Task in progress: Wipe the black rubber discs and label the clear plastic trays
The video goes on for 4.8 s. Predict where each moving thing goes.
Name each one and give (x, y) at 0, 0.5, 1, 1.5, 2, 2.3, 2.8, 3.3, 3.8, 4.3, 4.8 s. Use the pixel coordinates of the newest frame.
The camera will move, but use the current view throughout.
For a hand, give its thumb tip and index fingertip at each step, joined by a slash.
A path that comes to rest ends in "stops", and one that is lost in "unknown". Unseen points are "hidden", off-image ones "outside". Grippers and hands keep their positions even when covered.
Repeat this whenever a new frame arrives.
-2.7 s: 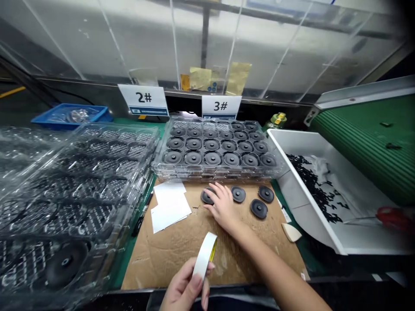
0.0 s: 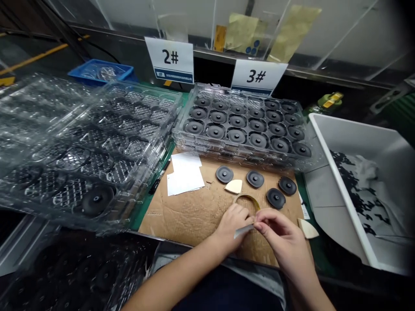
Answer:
strip of tape: (244, 230) (220, 219) (205, 203) (191, 204) (182, 194) (181, 182) (177, 184) (177, 184) (177, 184) (176, 184) hidden
left hand: (258, 227)/(256, 227) (215, 223)/(212, 230) (198, 214)/(199, 223) (183, 211)/(183, 223) (174, 211)/(184, 202) (174, 207)/(174, 191) (177, 210)/(175, 195) (179, 209)/(179, 194) stops
right hand: (256, 221)/(257, 225) (228, 212)/(228, 216) (214, 193)/(210, 191) (199, 198)/(201, 198) (191, 184)/(190, 188) (186, 171)/(187, 174) (177, 179)/(178, 179) (176, 178)/(178, 178) (175, 178)/(178, 178) (176, 179)/(178, 177) (171, 170)/(177, 169)

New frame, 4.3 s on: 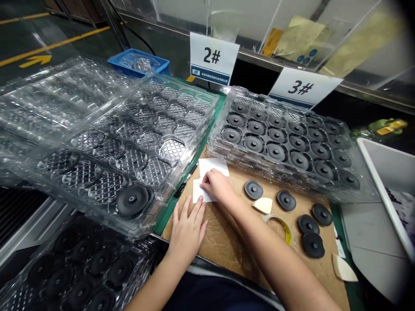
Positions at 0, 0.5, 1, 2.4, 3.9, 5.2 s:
roll of tape with yellow core: (277, 231) (277, 231) (281, 237) (271, 232) (265, 267) (253, 240)
left hand: (205, 220)/(207, 203) (204, 221)/(208, 204) (206, 220)/(205, 201) (206, 211)/(207, 195) (272, 244)/(275, 246) (270, 273)/(268, 281)
right hand: (202, 185)/(204, 184) (199, 176)/(204, 175) (301, 249)/(297, 239) (276, 253)/(273, 243) (293, 279)/(267, 265) (303, 279)/(308, 282)

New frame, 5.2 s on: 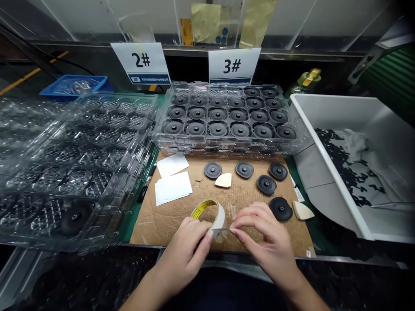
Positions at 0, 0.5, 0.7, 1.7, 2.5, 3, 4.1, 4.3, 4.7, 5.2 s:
roll of tape with yellow core: (208, 216) (211, 215) (212, 216) (185, 200) (240, 207) stops
strip of tape: (221, 232) (222, 227) (224, 225) (300, 225) (190, 189) (184, 184) (183, 181) hidden hidden hidden
left hand: (211, 237)/(215, 245) (214, 230)/(220, 238) (216, 230)/(220, 238) (188, 209)/(192, 222) (190, 211)/(189, 196) (185, 213)/(184, 195) (187, 208)/(187, 194) (186, 209)/(186, 195) stops
right hand: (235, 231)/(235, 232) (237, 225)/(239, 228) (238, 223)/(238, 224) (301, 227)/(305, 225) (192, 188)/(194, 184) (185, 185)/(185, 183) (179, 175)/(187, 176) (176, 171)/(181, 168) (168, 168)/(167, 160) (176, 194)/(174, 178)

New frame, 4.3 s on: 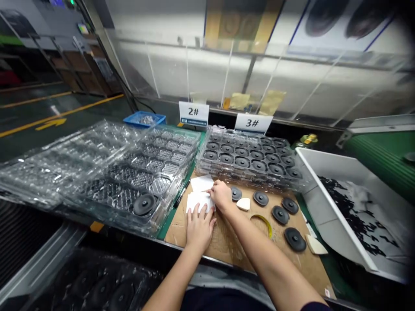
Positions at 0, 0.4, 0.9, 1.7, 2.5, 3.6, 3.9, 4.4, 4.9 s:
white paper label: (202, 183) (202, 183) (202, 183) (202, 184) (202, 197) (205, 198) stops
black rubber disc: hidden hidden hidden hidden hidden hidden (409, 153) (350, 214) (309, 256)
left hand: (214, 219)/(214, 208) (215, 220)/(214, 208) (213, 220)/(213, 209) (212, 219)/(212, 206) (201, 223)/(211, 216) (204, 214)/(202, 202) (214, 209)/(214, 197) (216, 211)/(217, 199) (216, 212)/(218, 199)
right hand: (210, 187)/(212, 185) (212, 180)/(210, 175) (209, 204)/(208, 192) (208, 188)/(204, 184) (207, 211)/(203, 205) (226, 238)/(216, 229) (293, 212)/(280, 205) (383, 164)/(388, 151) (301, 258)/(292, 238)

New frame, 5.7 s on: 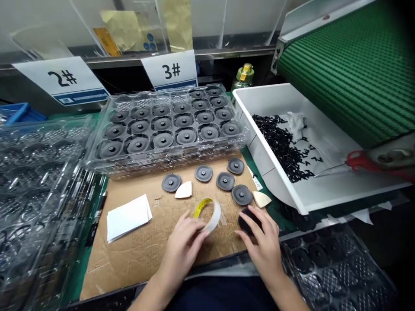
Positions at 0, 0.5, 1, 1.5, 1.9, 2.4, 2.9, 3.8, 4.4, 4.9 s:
roll of tape with yellow core: (207, 215) (189, 235) (176, 243) (165, 245) (166, 244) (192, 256) (182, 237) (201, 224) stops
strip of tape: hidden hidden (181, 249) (168, 257) (170, 260) (199, 267) (246, 246) (176, 240) (152, 253) (141, 259)
left hand: (205, 233)/(207, 231) (195, 257)/(198, 252) (173, 261)/(176, 283) (160, 262)/(159, 289) (161, 265)/(169, 287) (181, 266)/(186, 291) (178, 249)/(181, 266) (165, 255)/(168, 260) (139, 269)/(143, 276) (134, 265)/(140, 268)
right hand: (242, 231)/(240, 216) (203, 251)/(192, 239) (191, 237)/(188, 245) (179, 246)/(178, 246) (184, 248)/(171, 244) (225, 263)/(202, 277) (263, 248)/(263, 246) (187, 228)/(182, 228) (188, 225)/(187, 213) (151, 252)/(146, 256)

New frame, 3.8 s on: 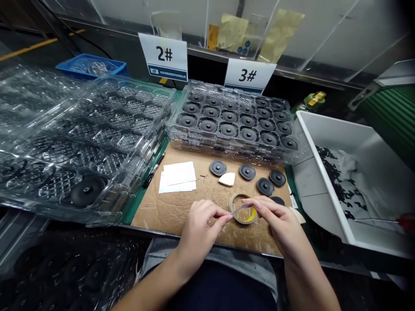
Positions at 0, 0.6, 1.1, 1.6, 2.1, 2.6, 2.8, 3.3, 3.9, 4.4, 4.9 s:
strip of tape: (241, 209) (222, 209) (215, 210) (211, 219) (206, 232) (178, 198) (168, 180) (164, 176) (166, 177) stops
left hand: (230, 216)/(228, 222) (211, 216)/(210, 224) (205, 212)/(206, 217) (203, 203)/(212, 208) (201, 199)/(209, 200) (172, 201)/(169, 184) (171, 201)/(169, 186) (170, 200)/(169, 189) (169, 200)/(168, 189) (170, 200)/(171, 184) (172, 198)/(172, 183)
right hand: (255, 204)/(245, 202) (254, 202)/(253, 193) (229, 207)/(228, 207) (221, 231)/(217, 229) (217, 246)/(212, 246) (186, 188)/(190, 192) (171, 170)/(175, 174) (164, 168)/(169, 172) (165, 169)/(170, 171) stops

